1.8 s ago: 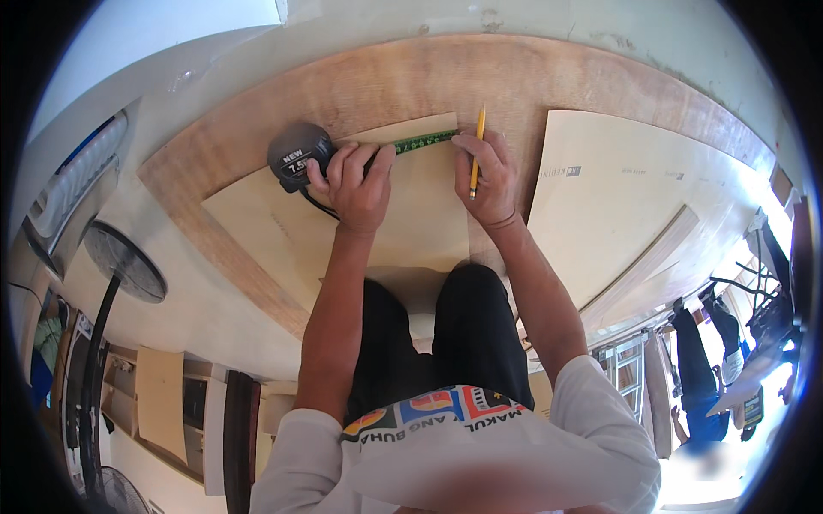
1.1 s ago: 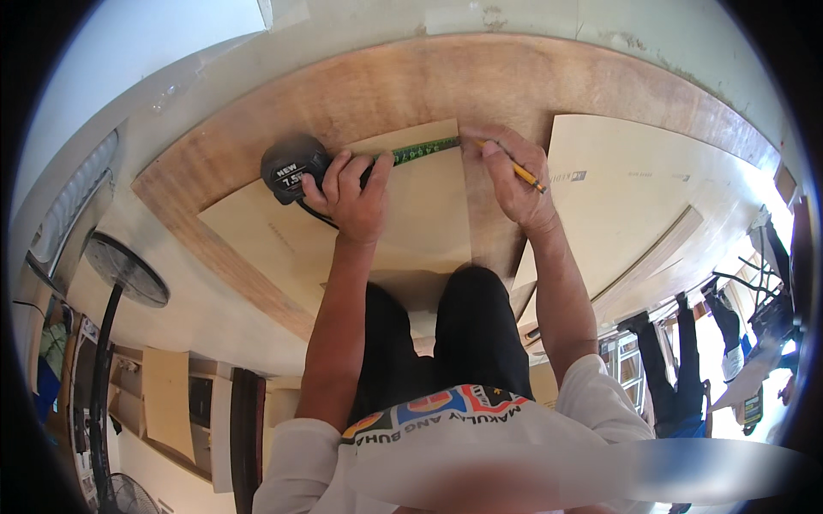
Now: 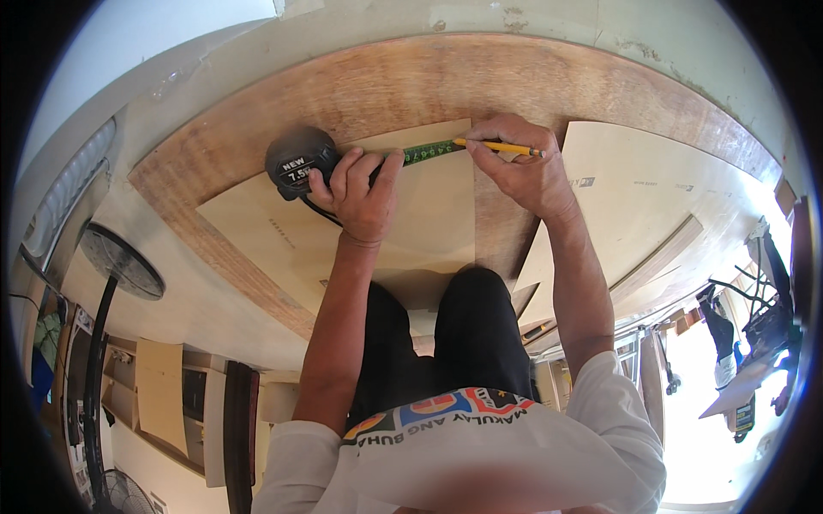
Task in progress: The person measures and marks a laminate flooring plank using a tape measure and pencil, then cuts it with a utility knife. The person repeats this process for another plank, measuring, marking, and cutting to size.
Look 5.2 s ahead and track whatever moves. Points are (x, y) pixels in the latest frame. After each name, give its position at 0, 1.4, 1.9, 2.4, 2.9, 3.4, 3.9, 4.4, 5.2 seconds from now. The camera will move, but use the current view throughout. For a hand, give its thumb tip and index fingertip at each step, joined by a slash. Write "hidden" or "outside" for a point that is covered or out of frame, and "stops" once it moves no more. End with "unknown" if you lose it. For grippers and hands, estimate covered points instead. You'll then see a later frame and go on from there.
black tape measure with green blade: (301, 161) (300, 162) (300, 158) (291, 137) (393, 332) (421, 353) (435, 345) (487, 331) (495, 307)
yellow pencil: (499, 146) (497, 146) (539, 195) (489, 193) (452, 261) (468, 287) (479, 305) (487, 318) (492, 304)
left hand: (384, 165)/(397, 155) (383, 166)/(399, 158) (381, 159)/(393, 149) (372, 130)/(376, 122) (364, 337)/(360, 328) (407, 355)/(419, 347) (376, 351)/(390, 335) (347, 325)/(355, 328) (337, 316)/(324, 307)
right hand: (473, 147)/(474, 138) (473, 145)/(473, 135) (507, 183)/(515, 170) (465, 193)/(483, 183) (428, 278)/(442, 245) (420, 356)/(416, 331) (433, 347)/(428, 329) (487, 328)/(483, 316) (489, 314)/(488, 303)

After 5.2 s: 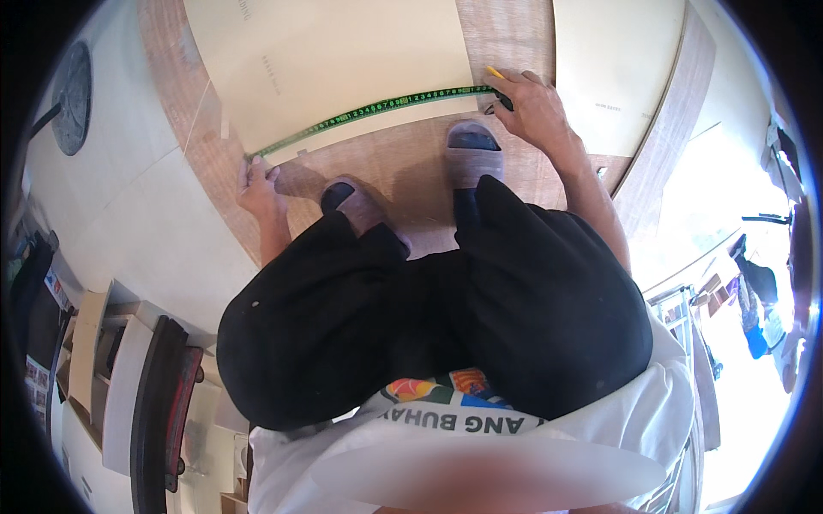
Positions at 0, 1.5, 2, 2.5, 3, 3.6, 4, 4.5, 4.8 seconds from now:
black tape measure with green blade: (507, 98) (503, 99) (503, 99) (503, 99) (504, 101) (490, 104) (486, 90) (477, 83) (544, 104)
yellow pencil: (498, 75) (494, 75) (494, 76) (494, 75) (495, 77) (478, 80) (468, 76) (477, 59) (552, 80)
left hand: (258, 159)/(247, 157) (254, 160)/(245, 158) (254, 160)/(245, 158) (255, 160)/(246, 159) (254, 162)/(246, 157) (252, 166)/(246, 158) (255, 171)/(246, 161) stops
right hand: (498, 103)/(490, 76) (498, 105)/(492, 80) (496, 105)/(491, 78) (495, 105)/(493, 84) (496, 107)/(493, 86) (482, 114)/(475, 87) (480, 117)/(467, 83) (481, 102)/(474, 69) (529, 115)/(543, 80)

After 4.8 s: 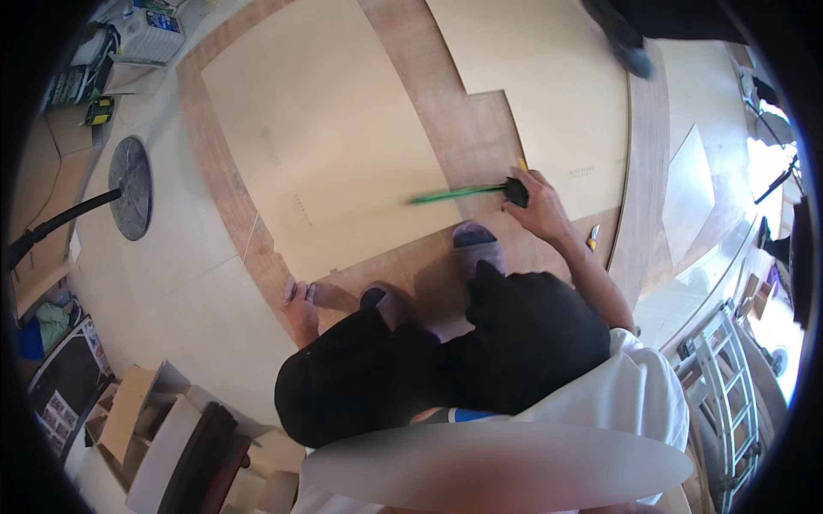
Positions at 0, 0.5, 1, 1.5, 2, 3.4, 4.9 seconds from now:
black tape measure with green blade: (517, 191) (590, 213) stops
yellow pencil: (523, 167) (609, 203) (644, 287) (640, 297) (669, 326) (474, 188) (483, 195)
long plywood strip: (646, 161) (646, 161) (635, 225) (631, 226) (666, 195) (402, 165) (422, 156)
left hand: (300, 284)/(292, 275) (286, 275)/(283, 271) (321, 214)/(320, 196) (692, 380)/(690, 368) (328, 151)/(312, 132) (296, 198)/(262, 179) (284, 194)/(268, 158)
right hand: (512, 203)/(517, 169) (583, 216)/(604, 203) (634, 288)/(639, 279) (622, 288)/(630, 294) (657, 317)/(658, 317) (448, 196)/(462, 189) (455, 205)/(469, 193)

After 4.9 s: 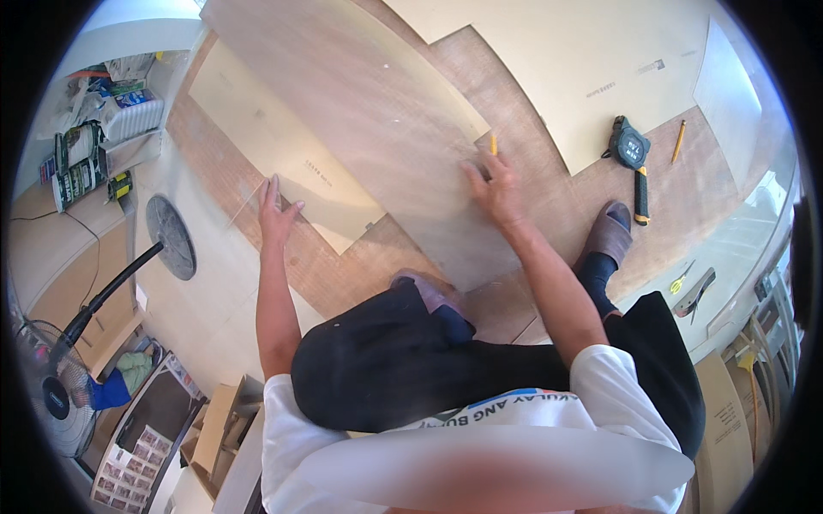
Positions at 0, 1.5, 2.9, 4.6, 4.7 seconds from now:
yellow pencil: (494, 149) (521, 154) (528, 186) (516, 196) (517, 195)
left hand: (301, 203)/(275, 175) (322, 110)/(291, 102) (324, 109)/(287, 104) (324, 118)/(293, 106) (324, 119)/(293, 107)
right hand: (464, 169)/(478, 150) (494, 161)/(508, 147) (503, 209)/(516, 189) (507, 212)/(507, 202) (507, 213)/(507, 203)

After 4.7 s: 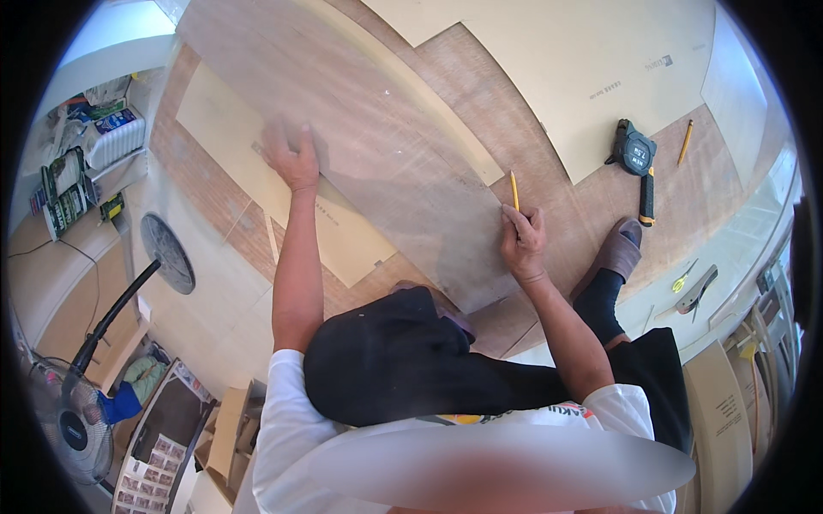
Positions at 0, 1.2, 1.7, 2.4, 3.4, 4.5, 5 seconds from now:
yellow pencil: (516, 198) (521, 188) (520, 188) (520, 175) (520, 184) (472, 210) (517, 179)
long plywood strip: (360, 139) (360, 128) (360, 124) (360, 126) (353, 128) (329, 195) (376, 152)
left hand: (309, 125)/(276, 114) (304, 120)/(275, 112) (306, 120)/(275, 112) (313, 122)/(278, 113) (256, 74)/(228, 80) (266, 149)/(254, 132) (304, 141)/(294, 119)
right hand: (506, 216)/(506, 206) (512, 214)/(511, 200) (509, 214)/(512, 201) (499, 203)/(508, 181) (493, 218)/(506, 192) (460, 238)/(462, 227) (496, 192)/(508, 187)

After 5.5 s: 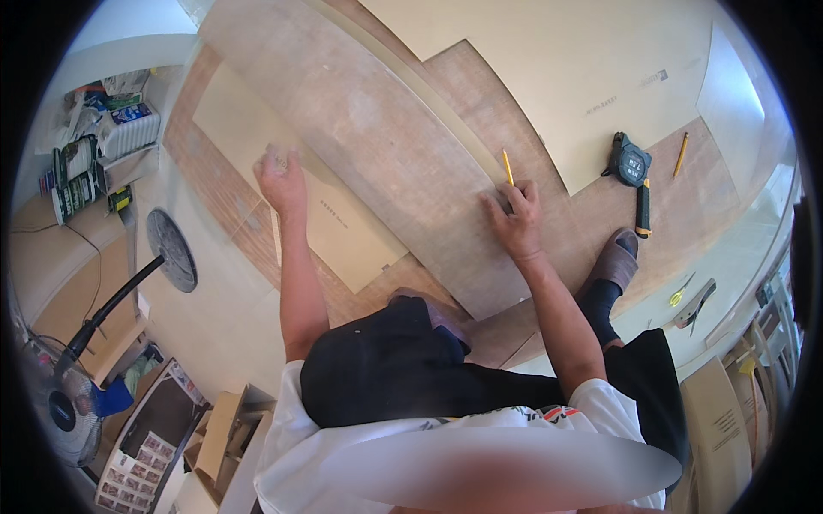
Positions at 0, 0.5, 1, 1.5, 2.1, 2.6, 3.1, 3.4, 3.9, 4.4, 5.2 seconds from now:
yellow pencil: (509, 173) (498, 174) (498, 170) (509, 175) (539, 222) (535, 221) (534, 215) (535, 212) stops
long plywood strip: (370, 144) (354, 139) (357, 134) (357, 132) (371, 142) (369, 143) (370, 142) (370, 141) stops
left hand: (298, 151)/(272, 147) (313, 140)/(278, 129) (315, 140)/(283, 125) (314, 141)/(284, 126) (303, 145)/(274, 137) (395, 250)/(365, 220) (406, 259)/(370, 223) (407, 259)/(369, 223) (408, 258)/(371, 223) stops
right hand: (486, 200)/(499, 189) (476, 197)/(488, 187) (480, 196)/(490, 187) (492, 201)/(503, 182) (516, 247)/(528, 229) (518, 244)/(523, 233) (519, 235)/(522, 228) (520, 233)/(524, 227) stops

